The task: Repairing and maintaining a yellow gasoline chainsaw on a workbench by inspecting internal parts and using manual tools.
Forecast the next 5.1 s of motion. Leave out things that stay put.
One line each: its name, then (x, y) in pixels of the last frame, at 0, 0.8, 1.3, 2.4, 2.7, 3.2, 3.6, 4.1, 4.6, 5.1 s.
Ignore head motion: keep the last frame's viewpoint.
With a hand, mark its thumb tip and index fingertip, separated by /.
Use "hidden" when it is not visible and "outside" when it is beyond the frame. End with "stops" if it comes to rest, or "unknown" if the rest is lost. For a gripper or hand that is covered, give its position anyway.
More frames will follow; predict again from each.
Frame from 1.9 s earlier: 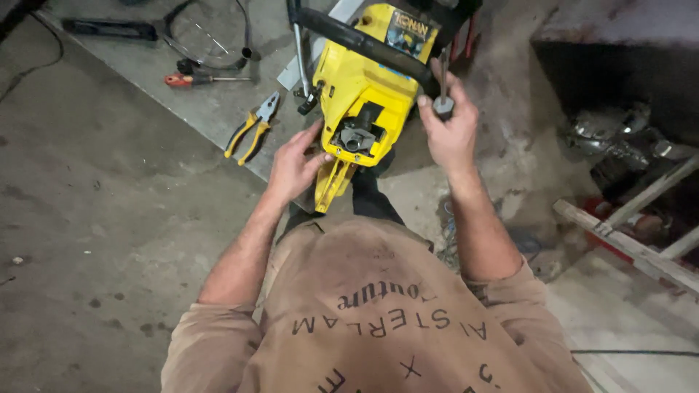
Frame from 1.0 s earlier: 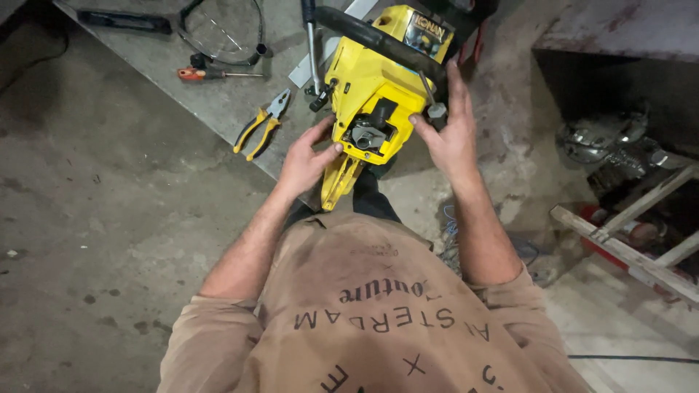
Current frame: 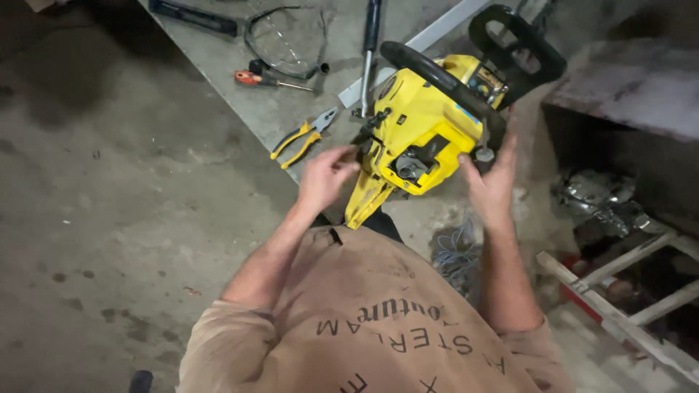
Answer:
gray and black screwdriver: (484, 151) (483, 149) (484, 147) (479, 148) (481, 148) (481, 147) (478, 149) (436, 183) stops
left hand: (356, 168)/(352, 146) (350, 133)/(352, 125) (350, 130)/(354, 121) (341, 129)/(342, 124) (337, 139)/(333, 131) (381, 172)/(379, 140) (382, 170)/(380, 142) (382, 171)/(381, 143) (385, 176)/(381, 145) (346, 185)/(350, 169)
right hand: (461, 158)/(507, 123) (459, 153)/(511, 117) (459, 153)/(512, 116) (457, 155)/(510, 117) (459, 154)/(511, 117) (460, 154)/(513, 117) (457, 155)/(512, 120) (409, 191)/(453, 165) (411, 190)/(430, 174) (414, 189)/(440, 165)

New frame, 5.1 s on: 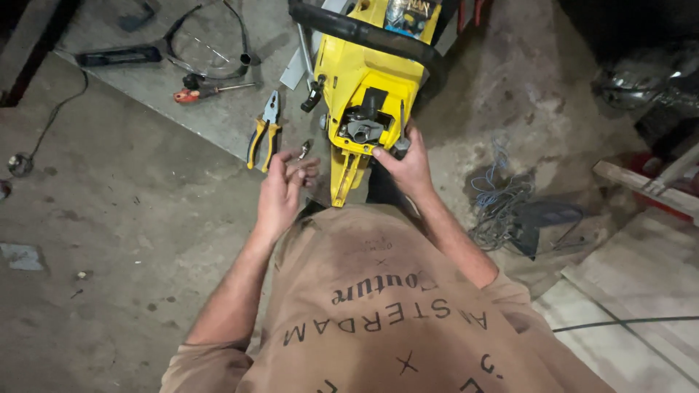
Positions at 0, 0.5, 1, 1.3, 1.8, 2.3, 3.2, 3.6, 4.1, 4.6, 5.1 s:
gray and black screwdriver: (402, 139) (401, 138) (400, 139) (401, 139) (403, 137) (403, 137) (401, 133) (401, 129) (447, 142) (385, 167) (363, 175)
left hand: (302, 169)/(301, 152) (340, 161)/(342, 151) (345, 153)/(349, 141) (344, 151)/(346, 141) (348, 149)/(343, 143) (347, 144)/(341, 136) (345, 143)/(338, 138) (343, 142)/(343, 134) (345, 151)/(341, 137) stops
right hand: (377, 150)/(397, 118) (376, 149)/(402, 112) (375, 150)/(400, 112) (376, 150)/(400, 112) (377, 149)/(401, 109) (377, 148)/(401, 110) (376, 147)/(401, 108) (375, 143)/(399, 105) (432, 164)/(450, 119) (409, 189)/(403, 163) (391, 192)/(371, 176)

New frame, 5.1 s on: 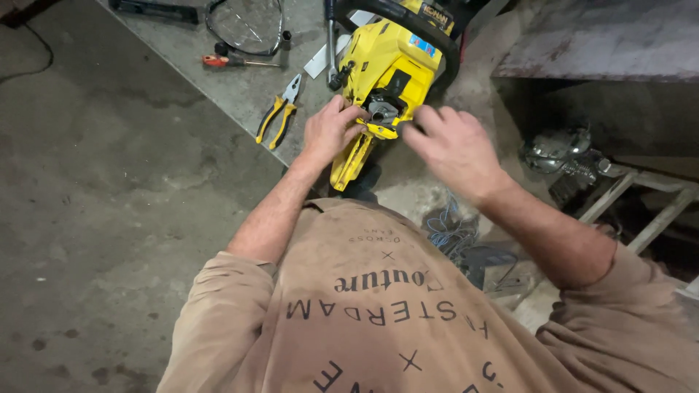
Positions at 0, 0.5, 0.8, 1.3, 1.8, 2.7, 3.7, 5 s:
gray and black screwdriver: (403, 129) (394, 123) (386, 123) (389, 123) (399, 124) (393, 120) (393, 106) (405, 108)
left hand: (363, 131)/(364, 117) (362, 128)/(354, 98) (368, 129)/(346, 90) (370, 132)/(345, 94) (369, 132)/(344, 94) (374, 133)/(347, 93) (375, 130)/(349, 91) (361, 133)/(360, 97)
right hand: (424, 148)/(412, 129) (402, 138)/(403, 118) (408, 149)/(401, 126) (413, 150)/(407, 122) (406, 143)/(424, 103) (414, 140)/(413, 111) (404, 118)/(424, 84) (410, 115)/(436, 82)

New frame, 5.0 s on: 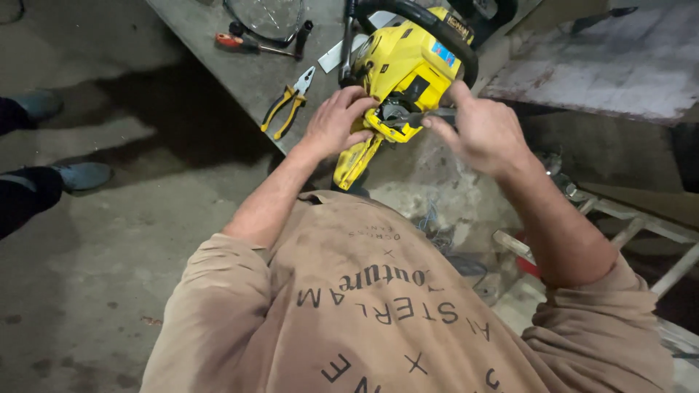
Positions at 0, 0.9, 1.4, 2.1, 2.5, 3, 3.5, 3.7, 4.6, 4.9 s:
gray and black screwdriver: (422, 118) (408, 113) (425, 110) (421, 116) (439, 129) (420, 143) (464, 156) (428, 156) (418, 167) (419, 168)
left hand: (369, 138)/(374, 103) (388, 128)/(386, 114) (384, 130)/(384, 115) (382, 132)/(386, 116) (370, 137)/(379, 121) (378, 141)/(384, 133) (357, 115)/(357, 111) (333, 105)/(336, 106) (368, 135)/(364, 132) (369, 132)/(362, 123)
right hand: (427, 125)/(453, 98) (420, 125)/(432, 117) (418, 136)/(427, 120) (417, 136)/(422, 104) (438, 139)/(450, 118) (424, 168)/(424, 149) (461, 146)/(468, 140) (416, 144)/(418, 143) (405, 158)/(407, 156) (407, 160)/(409, 158)

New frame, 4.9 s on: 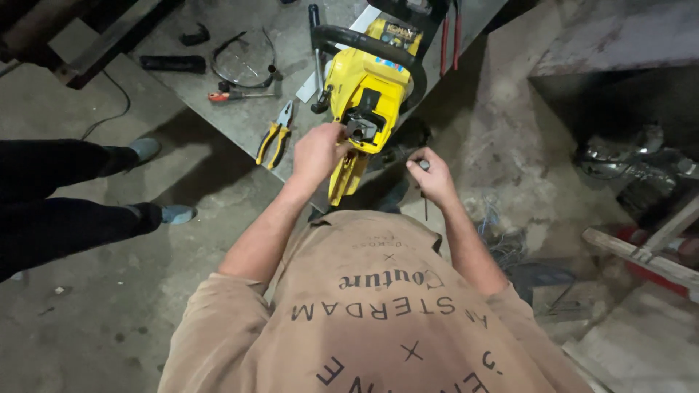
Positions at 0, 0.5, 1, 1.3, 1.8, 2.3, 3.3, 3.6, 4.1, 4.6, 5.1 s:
yellow chainsaw: (369, 84) (368, 83) (370, 76) (368, 77) (365, 70) (365, 70) (352, 67) stops
gray and black screwdriver: (424, 169) (417, 136) (412, 129) (411, 132) (456, 127) (454, 129) (385, 107) (382, 101) (373, 104) (368, 108) (377, 97)
left hand: (350, 146)/(343, 139) (352, 149)/(342, 138) (360, 141)/(345, 139) (348, 136)/(343, 137) (289, 116)/(295, 119) (258, 101)/(256, 93) (373, 116)/(374, 110) (375, 118)/(376, 114) (375, 115)/(372, 102) (378, 111)/(374, 102) (375, 117)/(376, 104)
right hand: (408, 163)/(411, 161) (451, 127)/(458, 116) (448, 121)/(454, 113) (451, 121)/(452, 118) (502, 114)/(490, 112) (473, 127)/(479, 117) (375, 117)/(402, 91) (386, 123)/(381, 114) (383, 122)/(388, 103) (377, 121)/(385, 99) (385, 122)/(382, 108)

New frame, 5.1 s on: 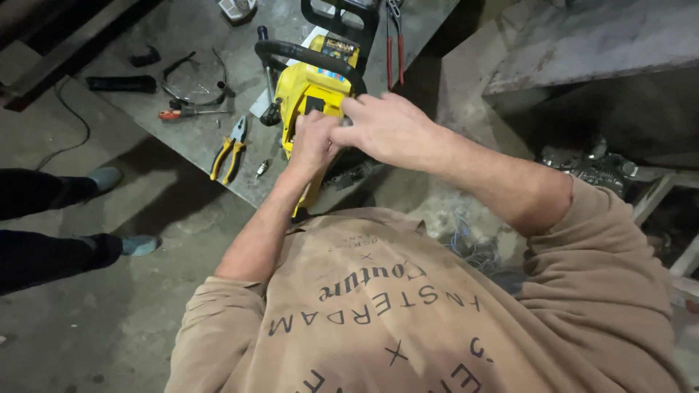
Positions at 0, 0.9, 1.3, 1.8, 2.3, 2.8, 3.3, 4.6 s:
yellow chainsaw: (316, 93) (321, 94) (320, 91) (325, 93) (325, 93) (325, 93) (325, 93) (337, 97)
gray and black screwdriver: (342, 123) (345, 127) (339, 130) (350, 120) (362, 122) (333, 106) (194, 139) (274, 117)
left hand: (343, 142)/(343, 129) (350, 143)/(339, 132) (345, 136)/(342, 123) (361, 135)/(348, 117) (370, 134)/(358, 122) (355, 120)/(344, 115) (218, 150)/(213, 166) (335, 141)/(319, 135)
right hand: (351, 146)/(347, 133) (354, 152)/(339, 122) (352, 149)/(343, 126) (369, 140)/(364, 137) (357, 141)/(353, 142) (347, 144)/(350, 137) (262, 162)/(270, 143) (336, 93)/(330, 81)

